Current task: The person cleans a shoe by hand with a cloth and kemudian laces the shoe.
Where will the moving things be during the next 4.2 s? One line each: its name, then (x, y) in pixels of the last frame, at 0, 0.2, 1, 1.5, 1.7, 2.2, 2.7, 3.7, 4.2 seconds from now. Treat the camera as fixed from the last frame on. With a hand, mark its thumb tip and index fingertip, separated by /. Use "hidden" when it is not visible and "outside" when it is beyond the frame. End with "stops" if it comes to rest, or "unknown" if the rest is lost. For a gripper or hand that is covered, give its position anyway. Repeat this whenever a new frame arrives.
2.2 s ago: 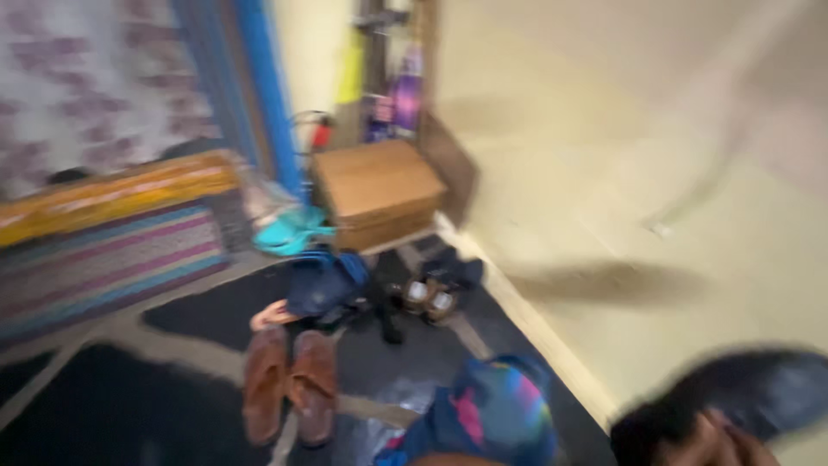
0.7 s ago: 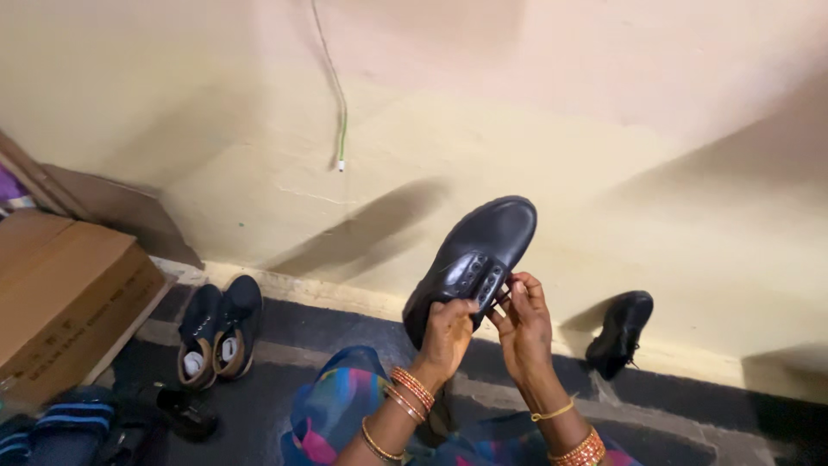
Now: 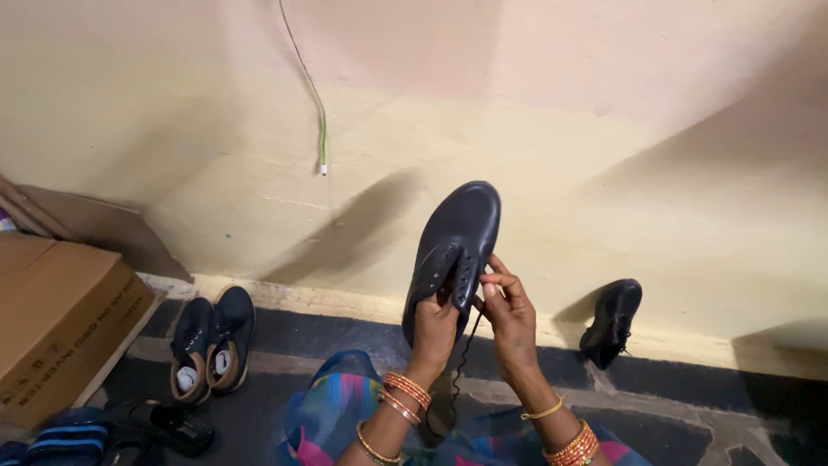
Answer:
black leather shoe: (454, 256) (437, 255) (443, 270) (452, 266) (448, 268) (449, 268) (452, 260) (443, 265) (443, 266)
left hand: (460, 290)/(465, 288) (448, 284)/(450, 292) (466, 308)/(465, 299) (446, 296)/(465, 324) (453, 291)/(464, 318) (458, 293)/(468, 308) (440, 285)/(453, 280) stops
right hand: (491, 284)/(484, 279) (480, 299)/(475, 291) (470, 281)/(473, 272) (477, 270)/(471, 266) (476, 272)/(468, 267) (479, 272)/(471, 267) (466, 277)/(462, 273) stops

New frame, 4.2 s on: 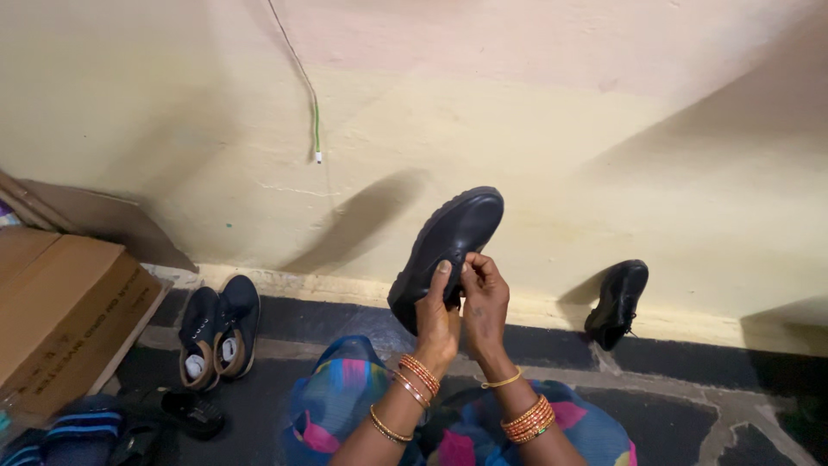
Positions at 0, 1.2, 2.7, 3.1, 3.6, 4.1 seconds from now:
black leather shoe: (445, 252) (452, 249) (461, 255) (464, 254) (458, 252) (461, 249)
left hand: (443, 268)/(456, 268) (447, 269)/(458, 265) (446, 278)/(463, 286) (446, 279)/(462, 287) (443, 276)/(456, 272) (441, 275)/(456, 271)
right hand: (463, 267)/(459, 263) (466, 263)/(462, 260) (472, 283)/(489, 270) (475, 283)/(492, 270) (467, 276)/(481, 271) (469, 275)/(484, 270)

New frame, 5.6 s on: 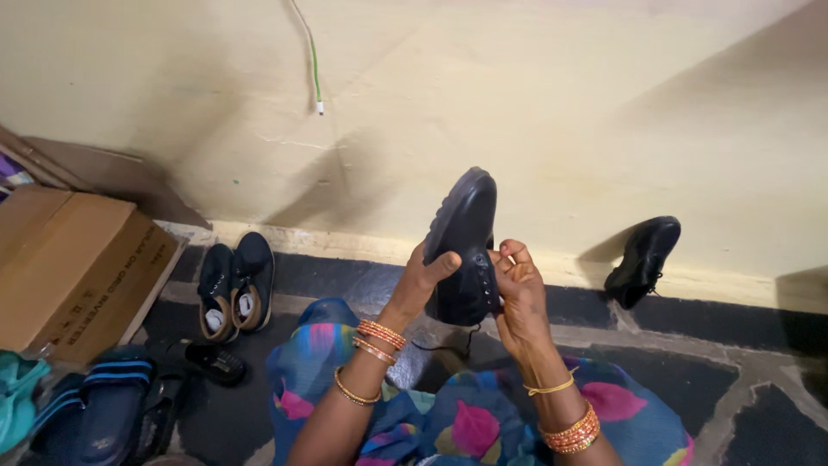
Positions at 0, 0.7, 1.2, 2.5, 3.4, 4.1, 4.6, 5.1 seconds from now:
black leather shoe: (461, 246) (455, 239) (449, 235) (318, 206) (358, 210) (390, 225) (447, 259) (454, 254)
black shoelace: (459, 344) (463, 325) (488, 240) (333, 284) (471, 241) (420, 317) (428, 331) (433, 336)
left hand: (454, 255)/(463, 236) (459, 251)/(457, 220) (456, 245)/(433, 194) (248, 230)/(305, 177) (287, 221)/(341, 179) (325, 246)/(387, 189) (410, 287)/(437, 245) (445, 287)/(444, 248)
right hand: (488, 259)/(501, 249) (495, 262)/(495, 243) (565, 232)/(565, 231) (527, 315)/(516, 278) (694, 297)/(658, 284) (492, 303)/(478, 303) (469, 291)/(464, 272) (497, 280)/(496, 272)

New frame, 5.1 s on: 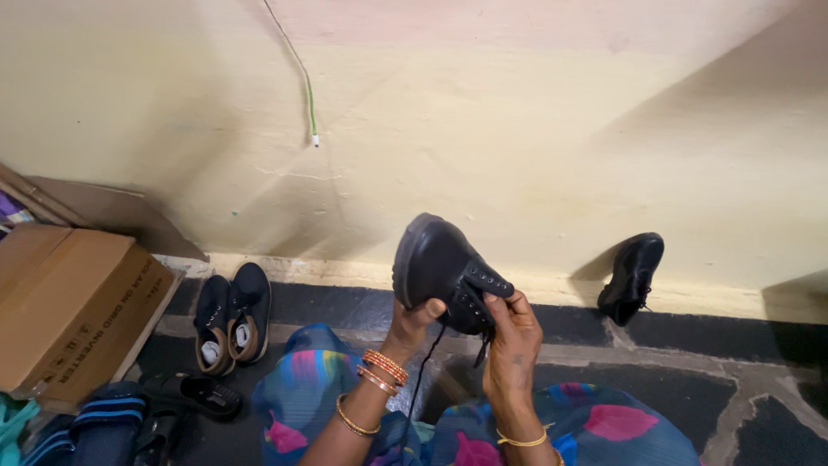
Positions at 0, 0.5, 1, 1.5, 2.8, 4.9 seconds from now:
black leather shoe: (448, 272) (467, 284) (469, 290) (469, 290) (465, 283) (396, 235)
left hand: (441, 304)/(438, 266) (460, 319)/(464, 286) (460, 323)/(463, 296) (458, 320)/(465, 287) (462, 310)/(460, 262) (382, 242)/(385, 221)
right hand: (490, 295)/(489, 287) (489, 310)/(486, 298) (489, 312)/(488, 296) (489, 313)/(487, 296) (524, 304)/(506, 294) unknown

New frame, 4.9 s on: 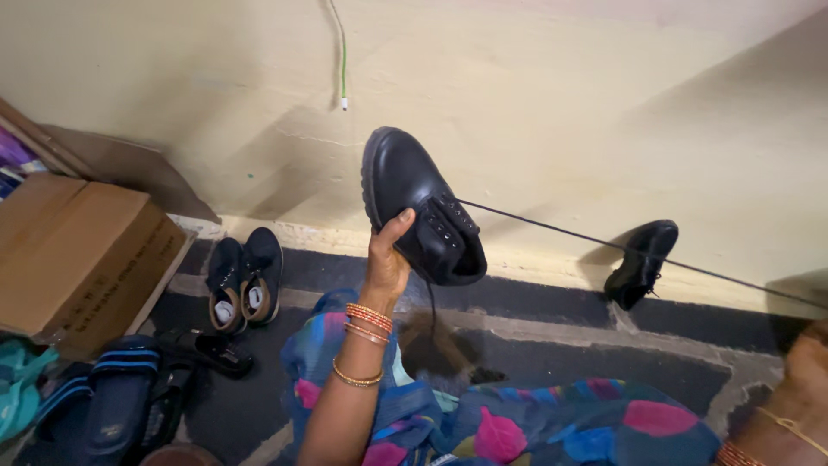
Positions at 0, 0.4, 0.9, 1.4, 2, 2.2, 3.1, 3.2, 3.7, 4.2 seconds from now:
black leather shoe: (419, 207) (427, 210) (443, 229) (392, 206) (307, 195) (353, 199) (454, 245) (457, 248) (466, 252) (473, 262)
black shoelace: hidden (472, 199) (475, 249) (435, 291) (505, 222) (529, 198) (507, 297) (508, 301) (501, 254) (492, 262)
left hand: (406, 213)/(409, 192) (409, 213)/(419, 203) (425, 237)/(431, 211) (349, 198)/(372, 182) (261, 194)/(283, 169) (322, 193)/(338, 183) (444, 233)/(458, 227) (450, 235)/(462, 229) (463, 244)/(470, 236) (477, 266)/(479, 240)

